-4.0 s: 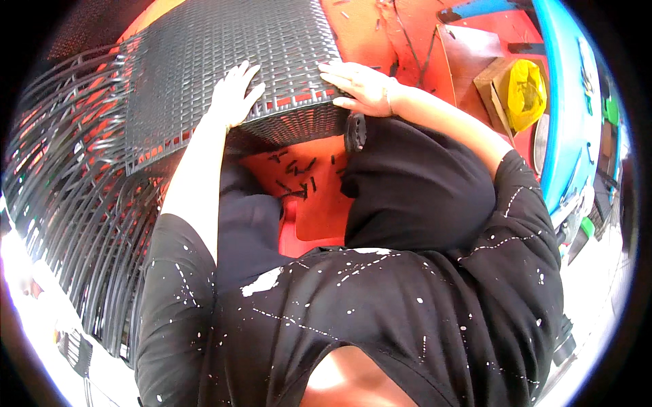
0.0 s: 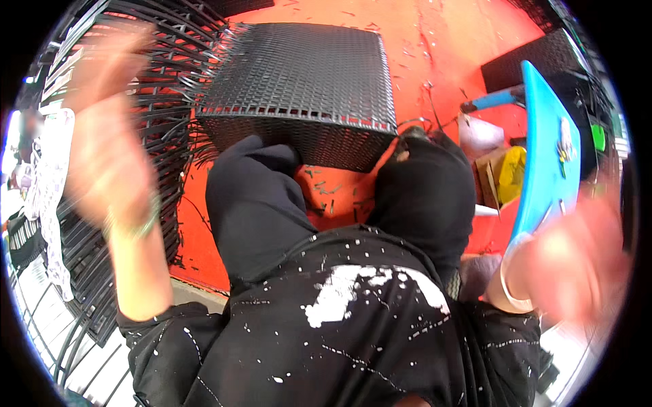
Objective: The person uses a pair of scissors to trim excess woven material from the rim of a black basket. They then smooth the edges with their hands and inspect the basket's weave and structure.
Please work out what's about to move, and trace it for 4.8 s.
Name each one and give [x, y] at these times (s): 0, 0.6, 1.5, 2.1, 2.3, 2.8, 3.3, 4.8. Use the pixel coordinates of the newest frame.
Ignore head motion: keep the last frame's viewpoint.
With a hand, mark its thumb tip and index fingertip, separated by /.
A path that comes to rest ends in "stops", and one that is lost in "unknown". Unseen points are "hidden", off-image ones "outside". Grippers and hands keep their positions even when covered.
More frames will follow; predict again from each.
left hand: [139, 127]/[138, 92] [282, 118]/[285, 107] [354, 130]/[349, 108] [268, 133]/[267, 107] [268, 131]/[268, 107] [263, 132]/[266, 106] [262, 128]/[265, 105] [241, 116]/[237, 97]
right hand: [532, 147]/[527, 81] [339, 186]/[296, 163] [343, 197]/[327, 175] [335, 160]/[323, 137] [340, 85]/[346, 71] [357, 88]/[370, 76] [355, 123]/[350, 101] [335, 137]/[325, 111]

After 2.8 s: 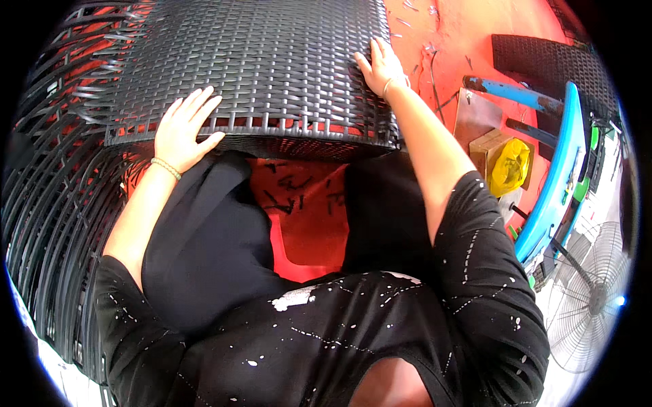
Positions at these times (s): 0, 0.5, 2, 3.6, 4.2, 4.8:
black plastic weaving strip: [444, 104] [444, 104] [444, 104] [444, 104] [409, 145] [407, 144]
left hand: [215, 133]/[217, 95] [213, 128]/[215, 94] [183, 112]/[174, 83] [144, 118]/[143, 91] [362, 145]/[379, 124] [355, 154]/[374, 125]
right hand: [353, 57]/[372, 39] [346, 117]/[342, 82] [317, 137]/[305, 98] [404, 119]/[398, 110] [406, 142]/[419, 150] [403, 140]/[413, 149]

